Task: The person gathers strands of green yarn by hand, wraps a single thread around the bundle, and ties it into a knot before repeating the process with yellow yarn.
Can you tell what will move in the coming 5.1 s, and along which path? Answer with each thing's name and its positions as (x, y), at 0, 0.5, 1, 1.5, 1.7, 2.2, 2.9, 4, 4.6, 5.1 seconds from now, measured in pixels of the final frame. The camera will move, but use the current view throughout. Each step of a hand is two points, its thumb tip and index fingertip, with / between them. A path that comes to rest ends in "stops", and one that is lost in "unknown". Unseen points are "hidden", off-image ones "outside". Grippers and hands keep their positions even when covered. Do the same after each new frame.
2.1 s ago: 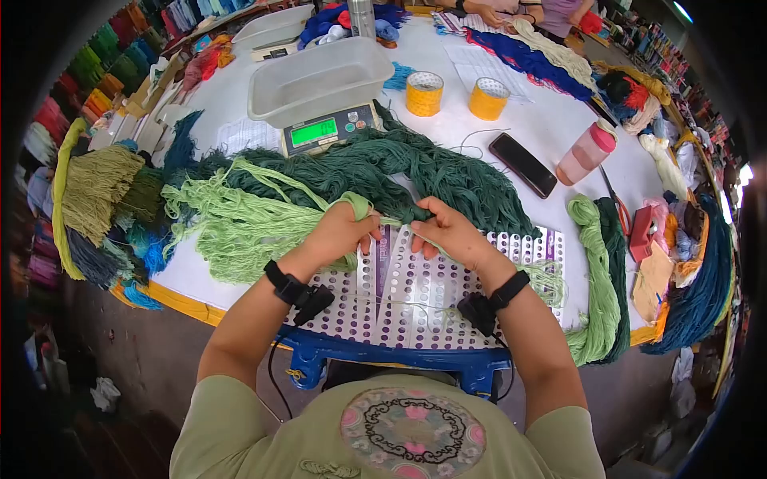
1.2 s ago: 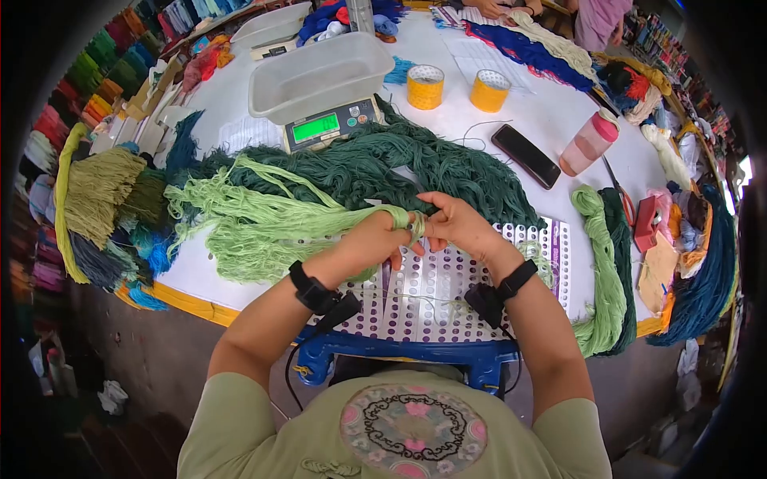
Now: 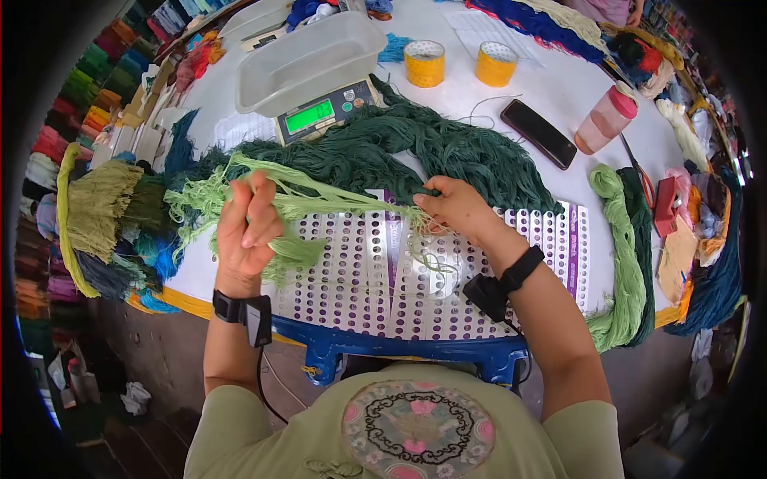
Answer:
light green yarn bundle: (288, 204) (259, 214) (245, 207) (199, 209) (210, 215) (243, 216) (218, 211) (237, 258) stops
left hand: (227, 178)/(250, 175) (200, 145)/(229, 132) (175, 118)/(183, 115) (75, 179)/(79, 162) (295, 214)/(301, 216) (377, 227)/(368, 228) (290, 147)/(344, 156) (440, 210)/(472, 209) (466, 237)/(472, 211) (396, 189)/(476, 204)
right hand: (417, 200)/(423, 194) (416, 198)/(420, 193) (418, 199)/(421, 195) (418, 199)/(421, 193) (417, 199)/(421, 194) (419, 201)/(423, 190) (418, 205)/(425, 188) (464, 242)/(459, 240) (483, 233)/(478, 237) (495, 223)/(485, 228)

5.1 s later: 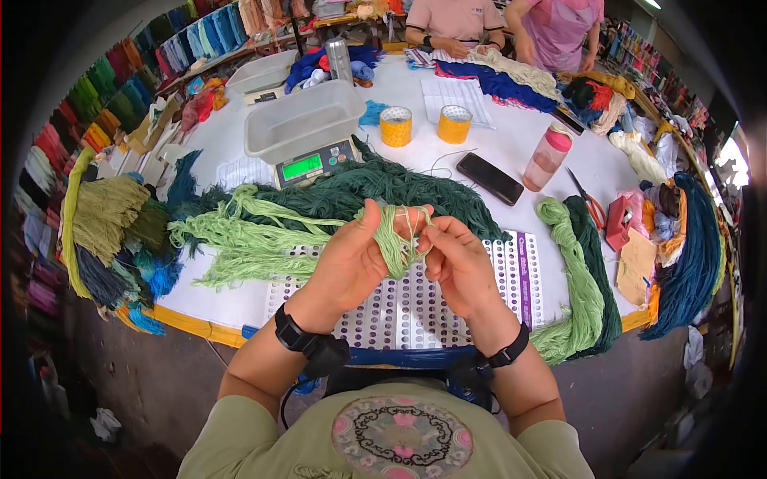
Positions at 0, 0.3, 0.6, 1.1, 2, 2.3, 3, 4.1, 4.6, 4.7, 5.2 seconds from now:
light green yarn bundle: (258, 242) (259, 244) (258, 245) (258, 247) (259, 226) (256, 238) (265, 234) (265, 234) (258, 233) (254, 224) (250, 227)
left hand: (366, 200)/(419, 212) (390, 216)/(423, 217) (396, 220)/(425, 219) (406, 234)/(421, 226) (165, 199)/(164, 201) (215, 188)/(233, 178) (390, 240)/(389, 247) (386, 238)/(393, 236) (344, 231)/(344, 241) (297, 217)/(297, 229) (264, 198)/(270, 214)
right hand: (436, 228)/(430, 232) (412, 247)/(410, 244) (412, 246)/(410, 245) (430, 235)/(423, 232) (610, 229)/(609, 237) (576, 208)/(570, 200) (404, 239)/(405, 235) (402, 243)/(405, 226) (401, 236)/(405, 228) (402, 234)/(406, 228) (398, 239)/(403, 227)

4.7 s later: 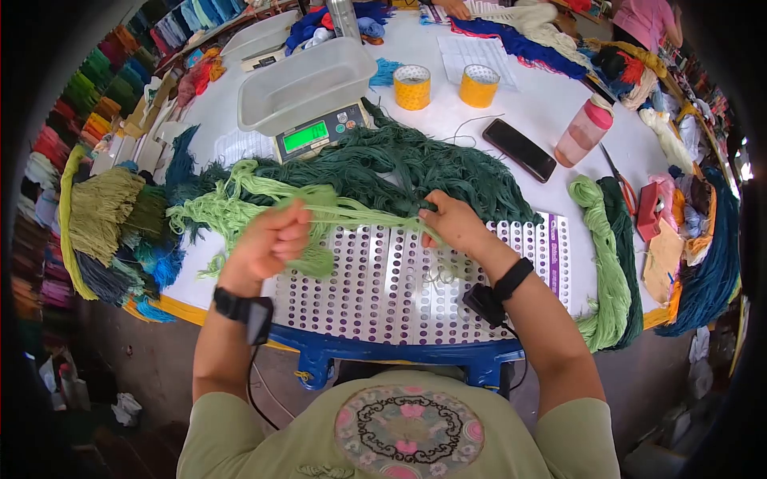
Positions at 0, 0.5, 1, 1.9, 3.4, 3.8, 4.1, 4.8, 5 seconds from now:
light green yarn bundle: (249, 213) (245, 218) (245, 245) (242, 250) (247, 222) (232, 226) (236, 213) (263, 218) (263, 216)
left hand: (298, 203)/(298, 217) (256, 184)/(266, 201) (395, 211)/(432, 207) (403, 223)/(433, 215) (152, 181)/(161, 174) (131, 221)/(135, 219) (273, 189)/(290, 176) (427, 223)/(422, 228) (428, 219)/(426, 229)
right hand: (422, 214)/(426, 205) (417, 222)/(423, 206) (415, 241)/(411, 234) (423, 238)/(418, 238) (674, 214)/(673, 219) (693, 255)/(693, 248) (562, 206)/(556, 198) (440, 220)/(440, 218) (444, 217)/(447, 199)

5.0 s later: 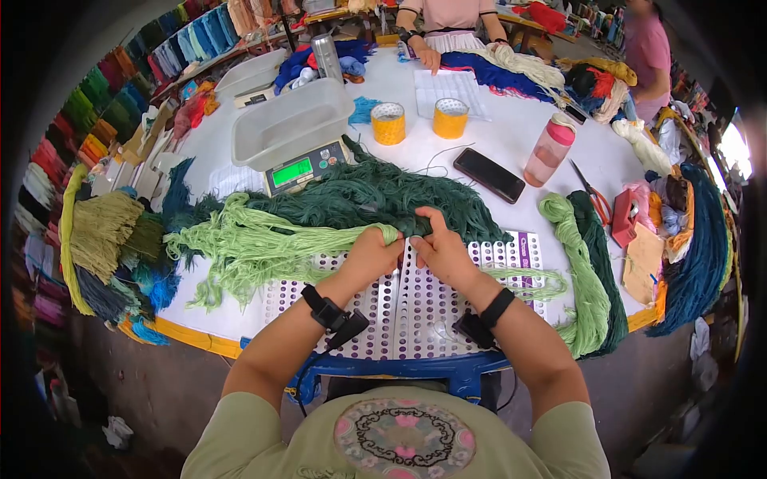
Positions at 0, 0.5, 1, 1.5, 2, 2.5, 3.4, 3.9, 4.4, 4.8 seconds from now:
light green yarn bundle: (254, 242) (257, 245) (252, 242) (250, 237) (225, 239) (245, 254) (245, 256) (241, 254) (253, 242) (246, 241)
left hand: (401, 243)/(400, 252) (371, 231)/(374, 237) (400, 251)/(412, 249) (313, 227)/(310, 240) (258, 217)/(278, 226) (371, 230)/(401, 226) (372, 235)/(403, 227) (329, 213)/(356, 229) (142, 227)/(149, 218) (122, 236)/(129, 229)
right hand: (415, 240)/(418, 224) (414, 243)/(413, 230) (411, 247)/(411, 228) (409, 236)/(410, 233) (408, 241)/(410, 229) (388, 255)/(384, 251) (387, 255)/(383, 252) (415, 253)/(411, 256) (634, 228)/(636, 232) (686, 243)/(683, 240)

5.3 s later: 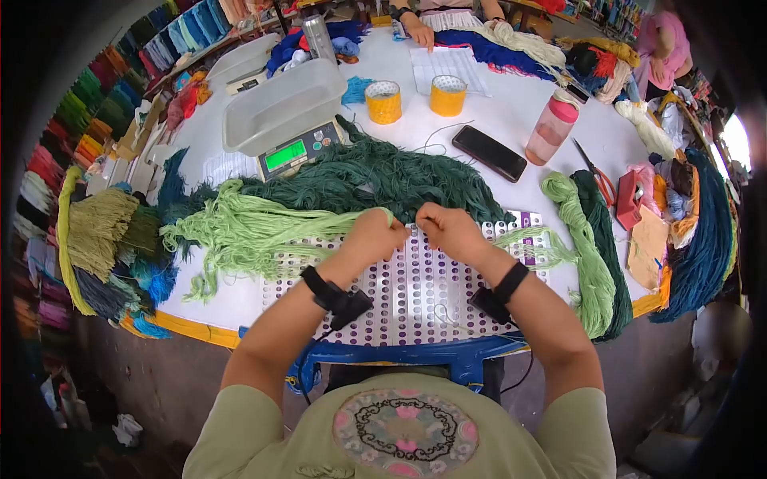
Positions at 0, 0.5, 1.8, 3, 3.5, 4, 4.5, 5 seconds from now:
light green yarn bundle: (252, 228) (255, 226) (258, 228) (224, 228) (210, 233) (212, 252) (225, 248) (229, 247)
left hand: (406, 235)/(400, 235) (412, 225)/(413, 230) (409, 233)/(400, 237) (301, 223)/(311, 232) (268, 200)/(293, 207) (324, 190)/(385, 183) (368, 212)/(408, 204) (364, 213)/(398, 209)
right hand: (423, 222)/(423, 223) (426, 220)/(427, 208) (423, 220)/(420, 211) (658, 388)/(693, 377) unknown

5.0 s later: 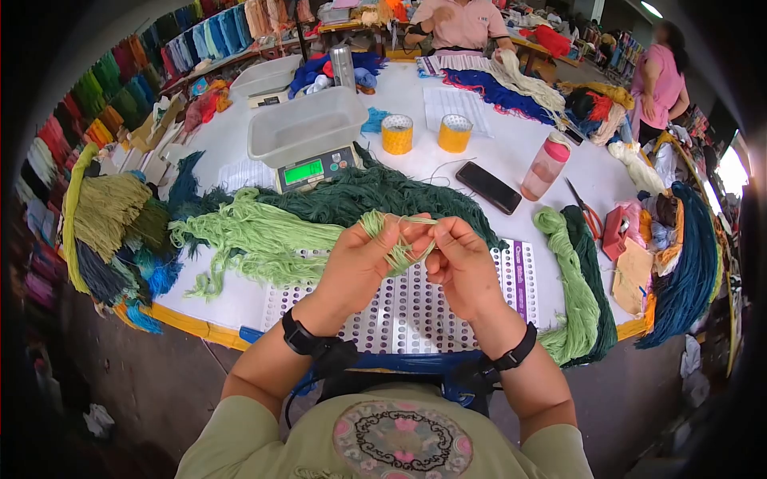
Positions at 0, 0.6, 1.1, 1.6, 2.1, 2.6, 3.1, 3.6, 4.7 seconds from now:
light green yarn bundle: (264, 236) (266, 234) (283, 226) (274, 223) (281, 211) (271, 231) (278, 229) stops
left hand: (389, 220)/(416, 221) (399, 227)/(422, 225) (220, 195)/(225, 185) (160, 190)/(168, 180) (127, 211)/(123, 203) (401, 221)/(407, 222) (430, 244)/(428, 248) (430, 246)/(431, 248) (431, 243)/(440, 242)
right hand: (438, 226)/(430, 232) (415, 244)/(413, 246) (590, 219)/(578, 215) (664, 234)/(664, 228) (677, 245)/(678, 245) (464, 234)/(461, 236) (441, 247)/(440, 244) (441, 245)/(443, 229) (442, 246)/(441, 233)

